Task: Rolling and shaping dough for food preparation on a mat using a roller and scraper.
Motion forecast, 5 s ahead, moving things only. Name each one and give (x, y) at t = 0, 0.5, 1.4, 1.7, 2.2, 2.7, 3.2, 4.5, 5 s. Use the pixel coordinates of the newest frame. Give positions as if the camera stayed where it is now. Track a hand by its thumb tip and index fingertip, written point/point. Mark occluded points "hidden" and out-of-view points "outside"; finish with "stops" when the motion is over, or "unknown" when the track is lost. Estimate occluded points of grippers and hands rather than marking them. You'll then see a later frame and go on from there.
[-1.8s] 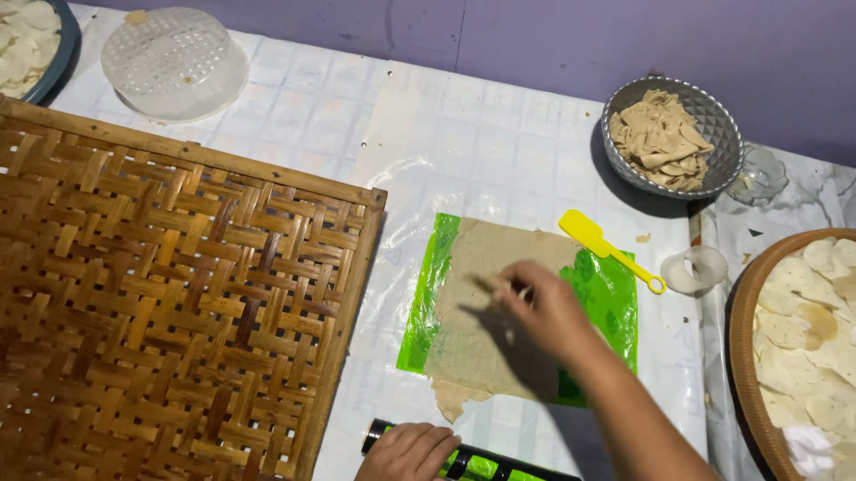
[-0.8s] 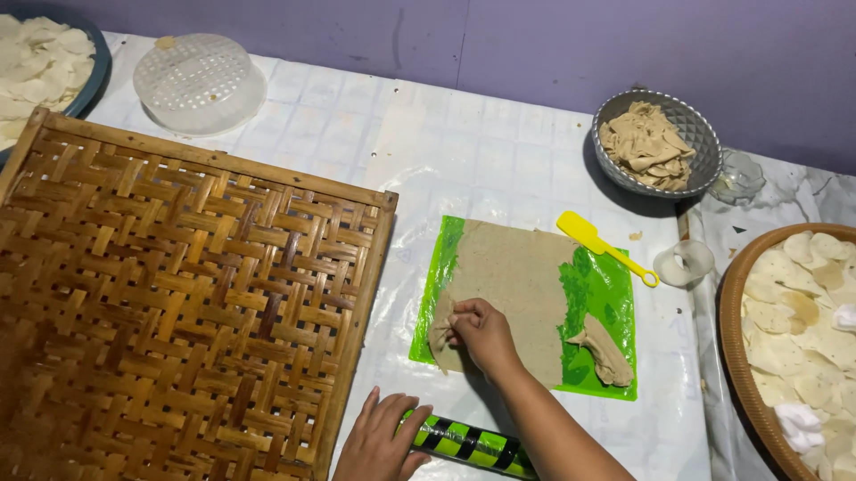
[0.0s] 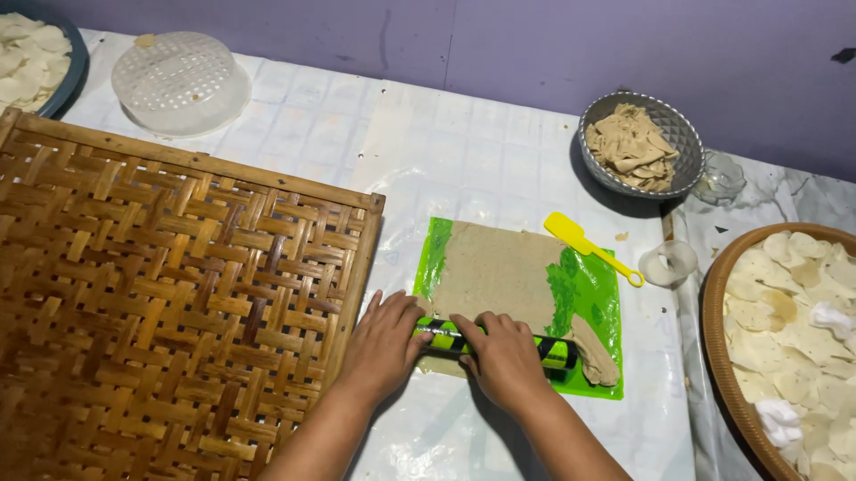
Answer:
green and black striped rolling pin: (481, 341) (481, 319) (478, 343) (479, 373) (473, 332) (477, 301) (481, 287) (465, 329) (456, 381)
flat sheet of dough: (492, 287) (492, 298) (494, 298) (494, 296) (494, 296) (483, 305) (490, 300) (478, 299) (479, 299)
small scrap of dough: hidden hidden hidden (430, 305) (417, 290) hidden hidden hidden hidden
left hand: (429, 332)/(422, 311) (434, 269)/(428, 244) (433, 310)/(422, 286) (431, 301)/(422, 302) (398, 287)/(402, 272) (438, 247)/(426, 228) (435, 268)/(420, 245) (439, 286)/(424, 251) (414, 387)/(411, 347)
right hand: (464, 357)/(455, 316) (459, 286)/(473, 268) (466, 328)/(485, 290) (470, 393)/(472, 345) (468, 352)/(465, 317) (462, 273)/(477, 254) (440, 311)/(467, 273) (473, 308)/(488, 277) (479, 402)/(473, 366)

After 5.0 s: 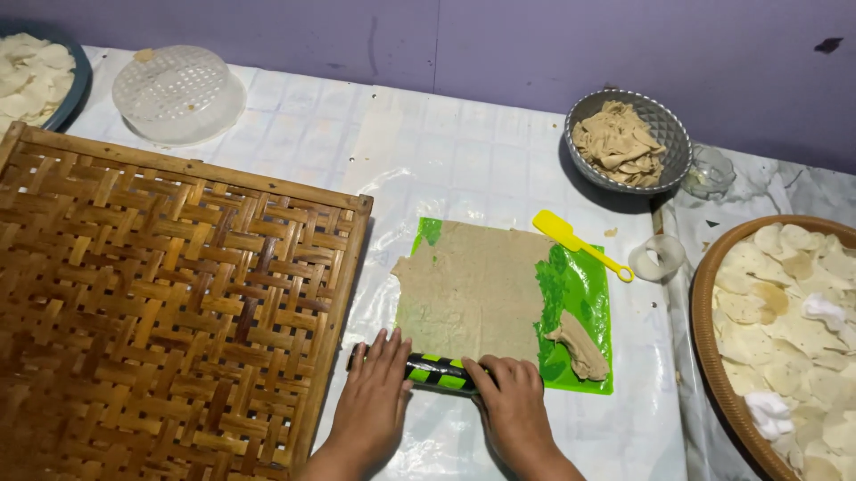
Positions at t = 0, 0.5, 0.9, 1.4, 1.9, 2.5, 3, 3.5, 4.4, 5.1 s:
green and black striped rolling pin: (447, 373) (464, 303) (473, 264) (470, 275) (480, 237) (585, 285) (591, 292) (591, 292) (589, 317) (483, 254)
elongated lump of dough: (579, 347) (579, 347) (579, 347) (579, 347) (579, 347) (579, 347) (588, 339) (460, 256) (455, 247) (436, 224)
left hand: (407, 382)/(405, 342) (430, 302)/(418, 270) (449, 226)/(435, 207) (436, 260)/(422, 230) (438, 160)/(424, 158) (460, 298)/(460, 277) (484, 354)/(484, 321) (419, 327)/(417, 302) (458, 266)/(451, 251) (418, 234)/(424, 231)
right hand: (473, 395)/(466, 360) (470, 329)/(494, 286) (481, 235)/(497, 217) (465, 276)/(488, 249) (477, 271)/(483, 238) (588, 315)/(598, 279) (595, 358)/(597, 349) (461, 277)/(470, 256) (575, 332)/(589, 300) (477, 282)/(471, 247)

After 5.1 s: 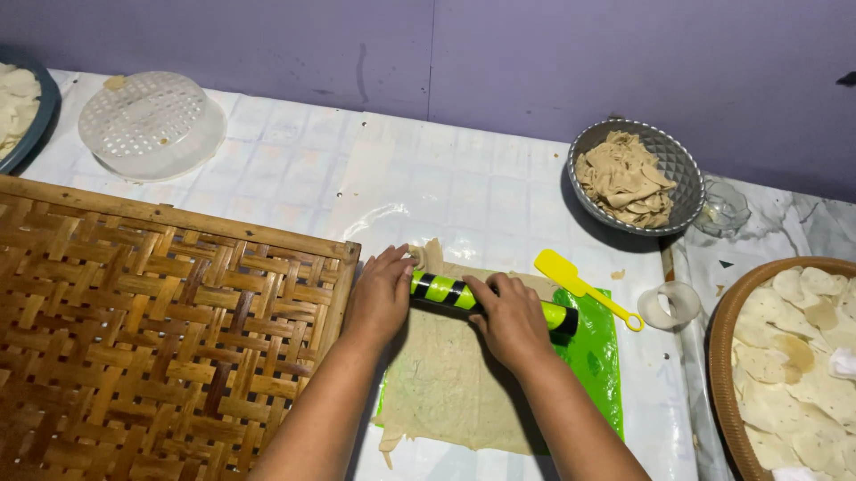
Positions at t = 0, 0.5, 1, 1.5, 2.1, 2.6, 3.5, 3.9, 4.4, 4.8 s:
green and black striped rolling pin: (481, 301) (468, 296) (474, 252) (462, 238) (466, 277) (467, 256) (461, 303) (450, 352) (456, 364) (451, 387)
flat sheet of dough: (457, 358) (455, 351) (459, 333) (464, 327) (456, 342) (458, 341) (459, 345) (456, 349) (463, 342) (467, 339)
left hand: (409, 272)/(416, 266) (416, 280)/(408, 259) (428, 201)/(415, 183) (400, 174)/(401, 163) (430, 252)/(417, 231) (437, 216)/(420, 193) (423, 257)/(419, 228) (407, 342)/(391, 302) (428, 310)/(420, 278) (418, 359)/(407, 326)
right hand: (474, 321)/(468, 282) (442, 299)/(457, 272) (461, 208)/(466, 196) (476, 260)/(477, 239) (462, 267)/(473, 247) (464, 227)/(490, 197) (472, 260)/(486, 237) (458, 353)/(481, 311) (478, 311)/(490, 286) (468, 364)/(477, 333)

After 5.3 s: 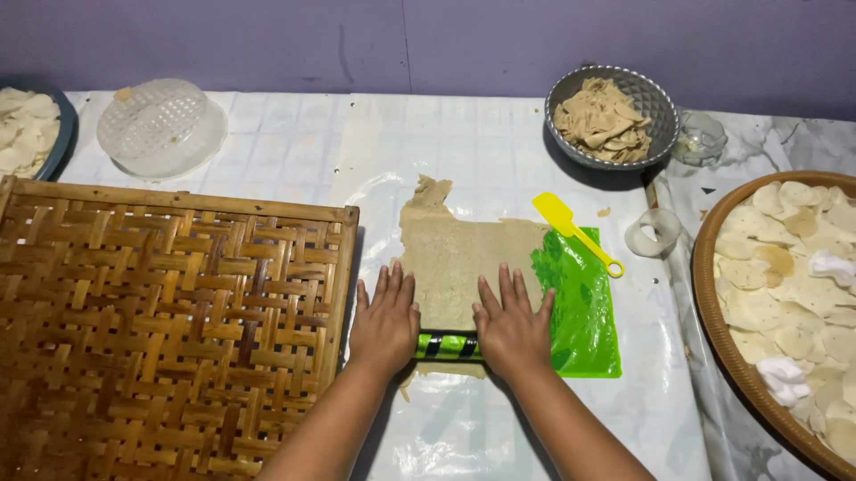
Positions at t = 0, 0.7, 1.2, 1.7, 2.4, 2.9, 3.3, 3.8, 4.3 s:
green and black striped rolling pin: (452, 346) (466, 404) (648, 357) (653, 329) stops
yellow plastic spatula: (575, 230) (575, 230) (575, 230) (552, 230) (445, 214) (555, 251) (656, 382) (628, 386) (630, 350)
thin flap of dough: (429, 195) (429, 195) (429, 195) (429, 195) (429, 195) (435, 194) (411, 156) (551, 323) hidden
left hand: (416, 304)/(411, 277) (414, 408)/(410, 361) (451, 367)/(439, 330) (403, 238)/(397, 214) (401, 203)/(407, 199) (433, 212)/(425, 196) (411, 171)/(399, 161) (540, 324)/(536, 308) (568, 329)/(556, 290)
right hand: (474, 304)/(482, 281) (501, 428)/(499, 381) (647, 418)/(693, 400) (548, 231)/(568, 224) (421, 215)/(419, 218) (544, 254)/(551, 250) (638, 389)/(672, 352) (625, 401)/(625, 378) (618, 357)/(624, 328)

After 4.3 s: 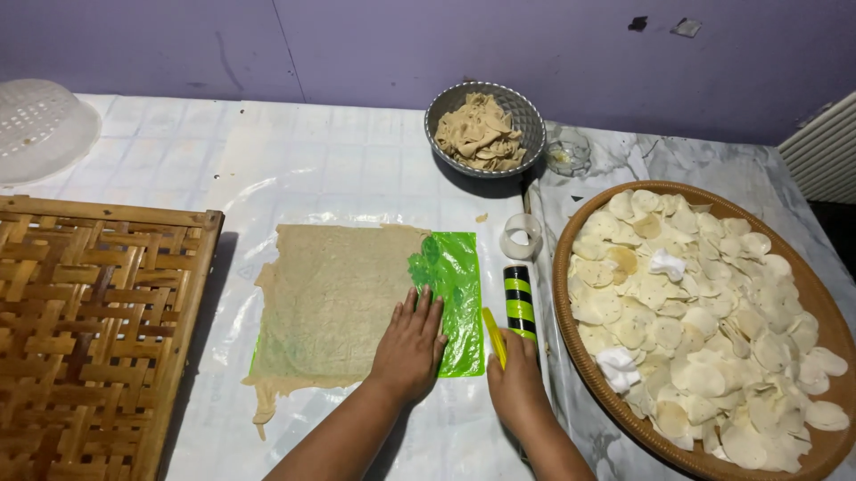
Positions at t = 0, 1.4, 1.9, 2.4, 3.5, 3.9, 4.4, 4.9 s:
green and black striped rolling pin: (522, 327) (427, 338) (422, 331) (420, 356) (414, 292) (412, 284) (412, 260) (411, 266)
yellow plastic spatula: (500, 353) (486, 246) stops
flat sheet of dough: (337, 303) (336, 292) (341, 300) (347, 294) (356, 313) (369, 323) (369, 317) (369, 315)
left hand: (445, 336)/(437, 298) (390, 308)/(385, 277) (391, 287)/(384, 261) (377, 378)/(375, 336) (379, 279)/(370, 258) (380, 252)/(368, 226) (383, 238)/(374, 229) (388, 238)/(384, 216)
right hand: (495, 361)/(501, 332) (432, 359)/(441, 304) (433, 300)/(446, 276) (453, 378)/(457, 349) (434, 276)/(453, 257) (429, 263)/(444, 242) (418, 243)/(440, 231) (440, 281)/(431, 248)

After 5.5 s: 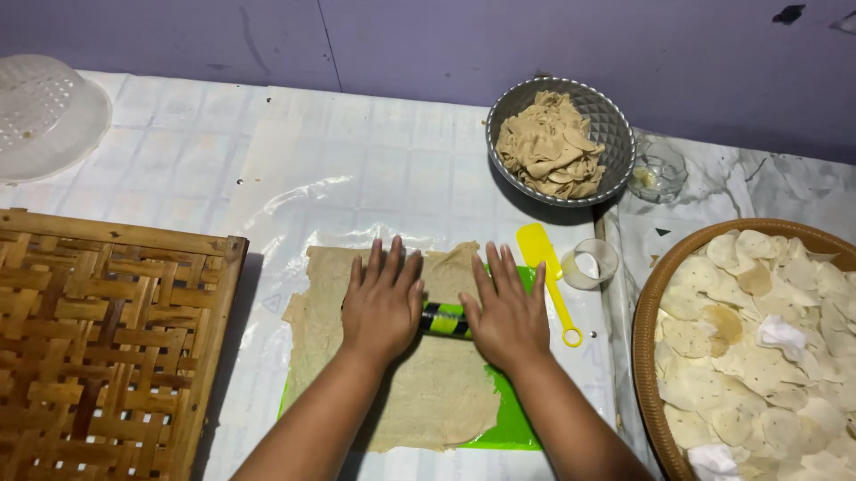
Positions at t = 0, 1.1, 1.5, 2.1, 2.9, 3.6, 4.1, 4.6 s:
green and black striped rolling pin: (445, 319) (447, 318) (442, 269) (439, 331) (437, 387) (436, 473) (407, 446) (354, 320)
yellow plastic spatula: (550, 278) (550, 278) (550, 278) (550, 278) (550, 278) (550, 278) (553, 297) outside
flat sheet of dough: (399, 350) (395, 351) (403, 350) (401, 348) (396, 338) (393, 366) (400, 376) (400, 376)
left hand: (422, 283)/(417, 254) (410, 323)/(390, 283) (414, 231)/(404, 210) (408, 289)/(403, 254) (391, 361)/(378, 319) (404, 465)/(392, 411) outside/(346, 438) (343, 360)/(307, 322)
right hand: (462, 290)/(476, 260) (457, 349)/(490, 302) (461, 247)/(482, 232) (475, 360)/(476, 321) (476, 378)/(490, 338) (472, 464)/(492, 412) (570, 327)/(573, 295) outside/(473, 478)

